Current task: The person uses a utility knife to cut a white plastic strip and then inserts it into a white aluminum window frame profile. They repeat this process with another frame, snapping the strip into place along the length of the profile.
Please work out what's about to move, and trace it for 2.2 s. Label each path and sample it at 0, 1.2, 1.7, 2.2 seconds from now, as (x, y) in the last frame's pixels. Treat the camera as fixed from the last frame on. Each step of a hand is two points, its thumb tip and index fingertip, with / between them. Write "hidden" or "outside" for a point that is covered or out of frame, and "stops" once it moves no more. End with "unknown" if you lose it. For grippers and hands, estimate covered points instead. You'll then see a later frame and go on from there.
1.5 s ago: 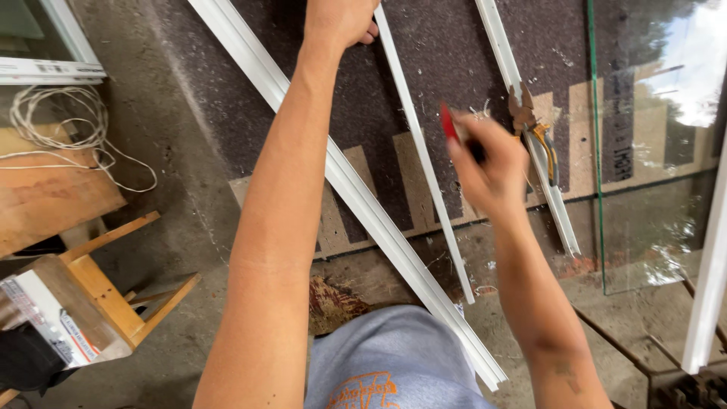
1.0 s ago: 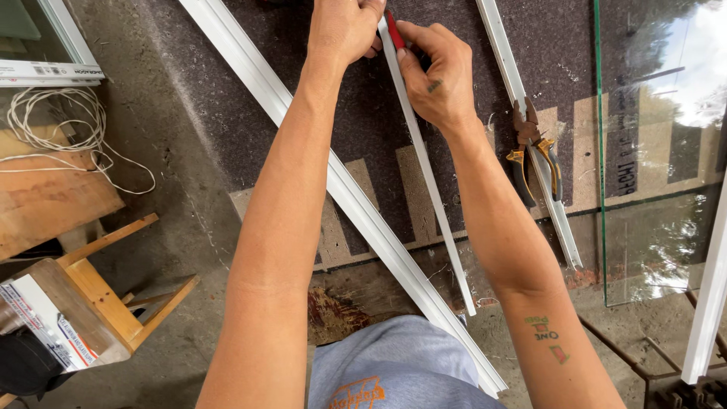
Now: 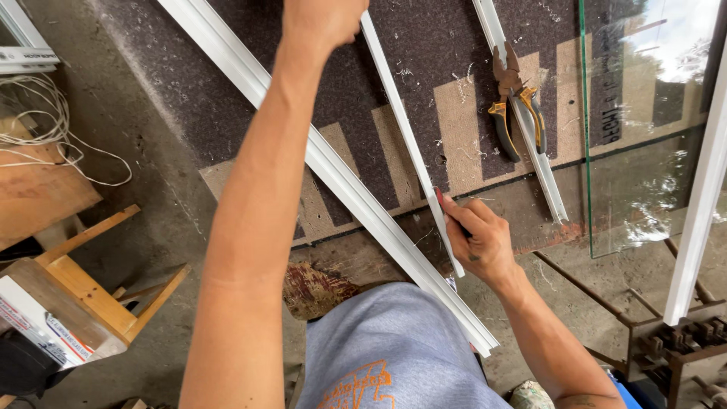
red utility knife: (444, 204) (400, 89) (485, 276) (412, 93)
right hand: (451, 214)/(445, 199) (408, 100)/(402, 83) (488, 282)/(484, 269) (419, 105)/(418, 78)

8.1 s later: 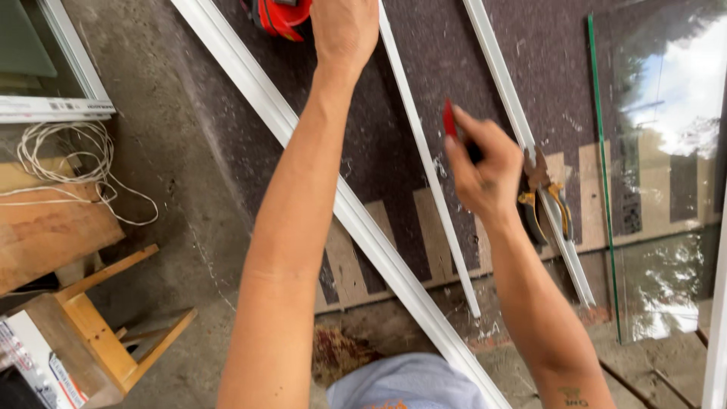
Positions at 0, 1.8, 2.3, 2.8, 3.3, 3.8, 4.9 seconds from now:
red utility knife: (451, 125) hidden (535, 299) (552, 276) stops
thin white plastic strip: (416, 131) hidden hidden (437, 154) (624, 303) (585, 408) outside
wide white aluminum frame profile: (350, 211) (350, 211) (350, 211) (364, 225) (349, 223) outside outside
right hand: (454, 140)/(459, 110) (465, 272)/(458, 248) (534, 308)/(543, 291) (448, 255)/(455, 225) (693, 401)/(658, 351) outside outside

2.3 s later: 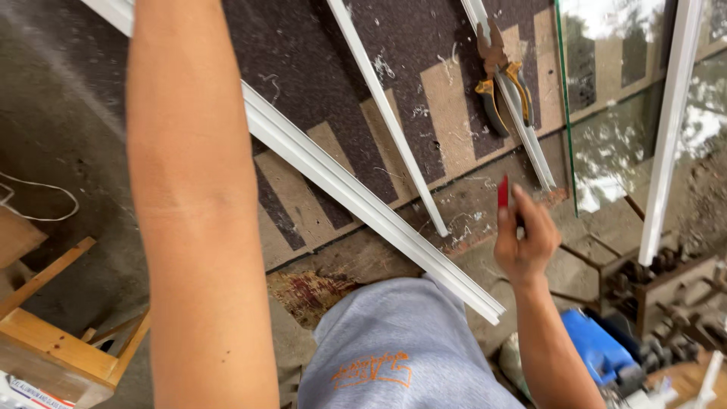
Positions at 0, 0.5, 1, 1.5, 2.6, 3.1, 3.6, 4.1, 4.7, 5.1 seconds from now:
red utility knife: (504, 198) (519, 170) stops
thin white plastic strip: hidden (380, 54) (592, 180) (560, 286) (400, 397) (397, 349) (459, 318) (674, 343) (439, 365) (434, 365)
wide white aluminum frame profile: (307, 157) (315, 159) (298, 163) (426, 344) (392, 330) (390, 310) (436, 310) (421, 305) (422, 312) (418, 287)
right hand: (505, 207)/(511, 188) (413, 172)/(415, 137) (655, 255)/(623, 219) (561, 318)/(579, 307) (413, 363)/(417, 357) (421, 336)/(431, 330) (487, 318)/(501, 319) (654, 403)/(655, 399) (460, 371)/(457, 354) (421, 353)/(444, 351)

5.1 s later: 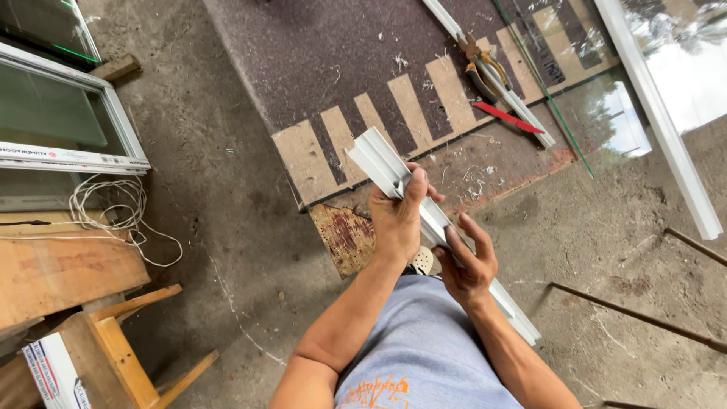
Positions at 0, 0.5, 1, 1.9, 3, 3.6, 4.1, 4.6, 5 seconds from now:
thin white plastic strip: (437, 222) (463, 225) (444, 223) (447, 250) (425, 243) (416, 248) (418, 255) (405, 244) (414, 251)
wide white aluminum frame profile: (441, 234) (441, 241) (441, 247) (438, 260) (452, 255) (446, 260) (448, 263) (447, 260) (436, 257)
left hand: (421, 176)/(424, 171) (425, 207)/(429, 192) (436, 215)/(445, 213) (429, 246)/(423, 223) (422, 251)/(413, 222) (421, 252)/(413, 231) (409, 256)/(398, 237) (407, 246)/(391, 217) (384, 248)/(370, 228)
right hand: (434, 246)/(450, 226) (456, 246)/(473, 232) (443, 240)/(455, 231) (466, 267)/(456, 243) (418, 252)/(421, 236) (410, 254)/(419, 248) (413, 263)/(415, 248) (406, 249)/(410, 236) (406, 261)/(412, 239)

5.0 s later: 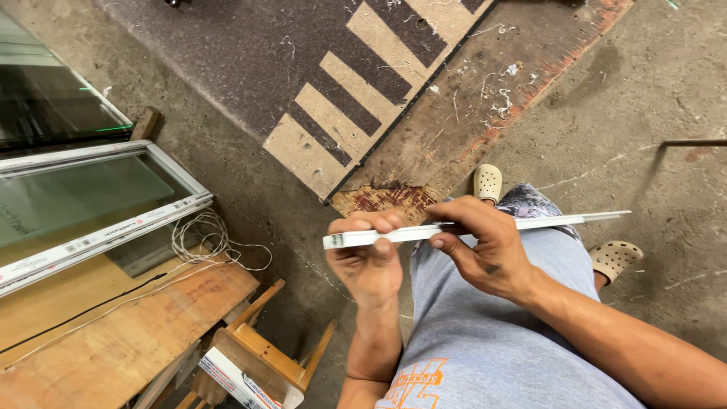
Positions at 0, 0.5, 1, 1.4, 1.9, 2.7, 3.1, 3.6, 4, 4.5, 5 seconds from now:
thin white plastic strip: (429, 231) (420, 228) (414, 227) (408, 226) (400, 223) (345, 197) (324, 201) (320, 194) (299, 206) (336, 199) (313, 211)
wide white aluminum frame profile: (457, 228) (459, 228) (448, 230) (450, 231) (433, 222) (390, 194) (353, 193) (361, 187) (337, 198) (380, 192) (343, 198)
left hand: (388, 247)/(367, 227) (385, 239)/(365, 216) (387, 238)/(373, 220) (384, 230)/(366, 213) (364, 237)/(349, 219) (342, 206)/(323, 192) (297, 231)/(275, 213) (307, 213)/(285, 191) (310, 220)/(297, 200) (327, 213)/(317, 194) (309, 226)/(295, 206)
right hand: (428, 240)/(426, 214) (423, 229)/(425, 219) (421, 236)/(417, 210) (419, 225)/(418, 216) (410, 233)/(407, 207) (351, 196)/(347, 188) (338, 206)/(327, 185) (336, 192)/(329, 183) (338, 212)/(321, 190) (362, 191)/(352, 187) (362, 192)/(352, 182)

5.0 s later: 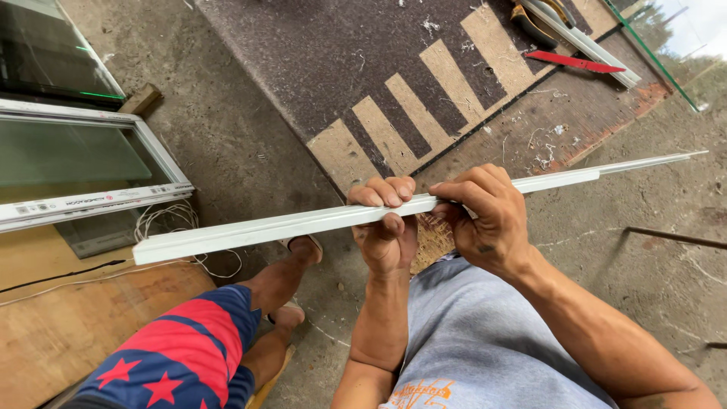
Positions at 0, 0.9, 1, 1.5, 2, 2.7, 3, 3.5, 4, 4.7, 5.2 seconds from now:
thin white plastic strip: (392, 211) (484, 177) (490, 175) (506, 164) (494, 157) (436, 150) (419, 148) (423, 139) (423, 86) (400, 39) (460, 1)
wide white aluminum frame profile: (427, 204) (516, 175) (521, 172) (531, 163) (521, 154) (483, 140) (467, 134) (459, 126) (507, 134) (410, 75) (471, 38)
left hand: (394, 224)/(376, 203) (314, 230)/(245, 212) (347, 203)/(305, 166) (363, 190)/(361, 179) (382, 189)/(368, 169) (410, 166)/(396, 139) (404, 168)/(398, 140) (399, 158)/(385, 141) (397, 104)/(365, 75) (440, 121)/(444, 112) (539, 95)/(510, 84)
right hand: (438, 203)/(436, 191) (489, 176)/(500, 170) (501, 176)/(512, 166) (550, 162)/(558, 148) (516, 145)/(523, 143) (438, 148)/(455, 138) (427, 157)/(430, 138) (457, 135)/(456, 113) (434, 94)/(433, 78) (428, 68)/(432, 63) (502, 45)/(522, 36)

